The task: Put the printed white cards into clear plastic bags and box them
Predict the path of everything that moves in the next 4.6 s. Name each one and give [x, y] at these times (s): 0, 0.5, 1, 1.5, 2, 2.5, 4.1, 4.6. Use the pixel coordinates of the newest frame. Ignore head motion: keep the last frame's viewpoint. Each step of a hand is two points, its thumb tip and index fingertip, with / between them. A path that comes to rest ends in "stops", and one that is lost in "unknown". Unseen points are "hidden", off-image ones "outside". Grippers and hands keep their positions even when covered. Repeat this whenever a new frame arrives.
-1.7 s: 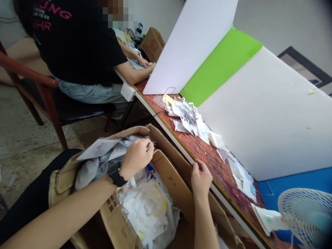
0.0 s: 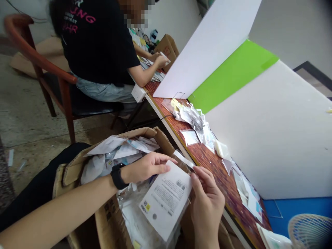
printed white card in clear bag: [167, 198] [160, 180] [161, 183] [170, 188] [171, 190] [160, 175] [173, 196] [175, 201]
white adhesive backing strip: [184, 160] [180, 159] [178, 162] [180, 174] [181, 173] [203, 177] hidden hidden
left hand: [172, 167]/[178, 163] [170, 157]/[172, 158] [173, 164]/[176, 164] [175, 175]/[187, 171] [176, 175]/[184, 170] [163, 149]/[160, 145] [170, 166]/[175, 163] [169, 167]/[170, 170]
right hand: [193, 174]/[193, 169] [182, 176]/[175, 171] [181, 171]/[181, 165] [182, 176]/[180, 172] [188, 174]/[186, 176] [220, 183]/[220, 185] [195, 178]/[193, 171] [202, 189]/[200, 184]

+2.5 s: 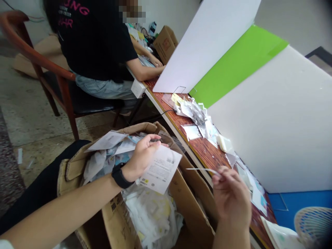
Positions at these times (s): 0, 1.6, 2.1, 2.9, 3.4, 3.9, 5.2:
printed white card in clear bag: [161, 169] [175, 189] [176, 194] [178, 185] [176, 180] [173, 176] [166, 180]
left hand: [163, 142]/[160, 139] [171, 160]/[176, 156] [169, 160]/[170, 163] [169, 162]/[171, 166] [171, 159]/[171, 153] [178, 159]/[173, 149] [172, 161]/[170, 151]
right hand: [223, 175]/[223, 178] [196, 172]/[195, 165] [204, 182]/[202, 177] [201, 180]/[200, 173] [199, 177]/[199, 168] [183, 165]/[182, 167] [180, 167]/[176, 169]

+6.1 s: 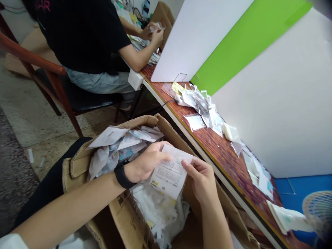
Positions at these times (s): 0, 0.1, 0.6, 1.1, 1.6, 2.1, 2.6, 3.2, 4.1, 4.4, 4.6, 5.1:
printed white card in clear bag: [171, 172] [173, 172] [176, 170] [175, 182] [174, 182] [176, 186] [177, 187] [183, 186] [178, 181] [178, 183] [175, 185] [177, 191]
left hand: [173, 159]/[174, 152] [171, 162]/[174, 153] [179, 161]/[179, 150] [182, 166]/[180, 161] [182, 165]/[177, 163] [186, 165]/[186, 167] [186, 163]/[185, 170] [189, 169]/[198, 171] [189, 170]/[188, 164] [188, 176]/[189, 170] [186, 179]/[188, 173] [188, 192]/[196, 183]
right hand: [183, 161]/[182, 166] [184, 161]/[183, 165] [185, 160]/[193, 148] [182, 164]/[178, 162] [186, 161]/[183, 164] [185, 165]/[178, 159] [189, 159]/[185, 161] [203, 156]/[199, 158] [192, 160]/[188, 162] [196, 159]/[192, 162] [196, 160]/[192, 166] [208, 160]/[202, 158]

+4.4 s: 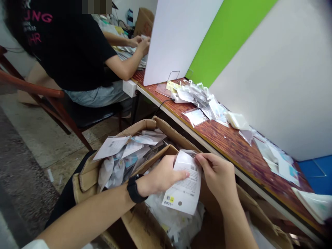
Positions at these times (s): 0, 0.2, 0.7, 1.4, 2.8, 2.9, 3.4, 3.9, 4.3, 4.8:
printed white card in clear bag: [184, 183] [181, 185] [183, 191] [183, 175] [187, 195] [188, 195] [189, 192] [189, 176] [191, 172] [186, 175]
left hand: [192, 174]/[193, 168] [190, 177]/[193, 172] [193, 191]/[201, 180] [180, 149]/[181, 153] [171, 157]/[173, 159] [170, 157]/[172, 159] [169, 160]/[172, 161] [176, 159]/[171, 162] [185, 158]/[184, 149] [187, 163]/[184, 161]
right hand: [199, 156]/[196, 159] [199, 156]/[197, 163] [211, 155]/[205, 153] [201, 156]/[197, 155] [217, 176]/[217, 178] [217, 177]/[216, 178] [221, 183]/[216, 182] [209, 166]/[211, 167] [205, 164]/[209, 165] [189, 163]/[199, 159]

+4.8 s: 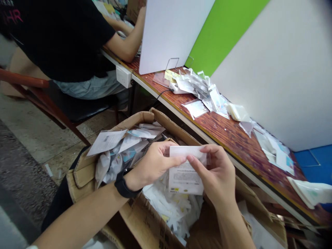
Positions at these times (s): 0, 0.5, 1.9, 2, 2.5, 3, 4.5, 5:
printed white card in clear bag: [196, 109] [196, 109] [196, 109] [196, 109] [196, 109] [200, 164] [177, 163] [201, 181]
white adhesive backing strip: hidden hidden hidden hidden hidden [219, 122] [192, 145] [245, 208]
left hand: [188, 158]/[185, 155] [182, 152]/[189, 151] [153, 128]/[158, 123] [159, 130]/[165, 129] [166, 137]/[170, 141] [168, 139]/[186, 138] [170, 134]/[178, 140] [178, 153]/[183, 154]
right hand: [190, 157]/[201, 153] [204, 155]/[205, 146] [208, 140]/[204, 135] [199, 134]/[197, 128] [189, 124]/[189, 120] [229, 144]/[231, 134] [194, 160]/[195, 156] [233, 184]/[231, 199]

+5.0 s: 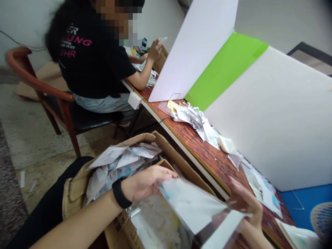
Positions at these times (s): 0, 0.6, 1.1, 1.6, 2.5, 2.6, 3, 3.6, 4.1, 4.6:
printed white card in clear bag: [192, 204] [186, 169] [191, 170] [191, 172] [182, 180] [183, 179] [179, 198] [172, 200] [178, 202] [180, 204]
white adhesive backing strip: [224, 230] [221, 194] [220, 196] [225, 203] [215, 196] [212, 190] [194, 165] [185, 163] [186, 179] [198, 191]
left hand: [174, 176]/[178, 177] [169, 159]/[169, 156] [172, 161]/[176, 165] [175, 164]/[182, 169] [182, 201]/[194, 199] [178, 195]/[189, 191] [178, 172]/[176, 179] [172, 165]/[174, 166] [181, 187]/[192, 180] [181, 191]/[193, 186]
right hand: [215, 206]/[214, 219] [201, 178]/[195, 173] [196, 177]/[194, 173] [198, 181]/[197, 185] [201, 181]/[192, 185] [202, 183]/[195, 179] [199, 185]/[194, 184] [195, 181]/[194, 178] [188, 188]/[186, 181] [192, 188]/[189, 188]

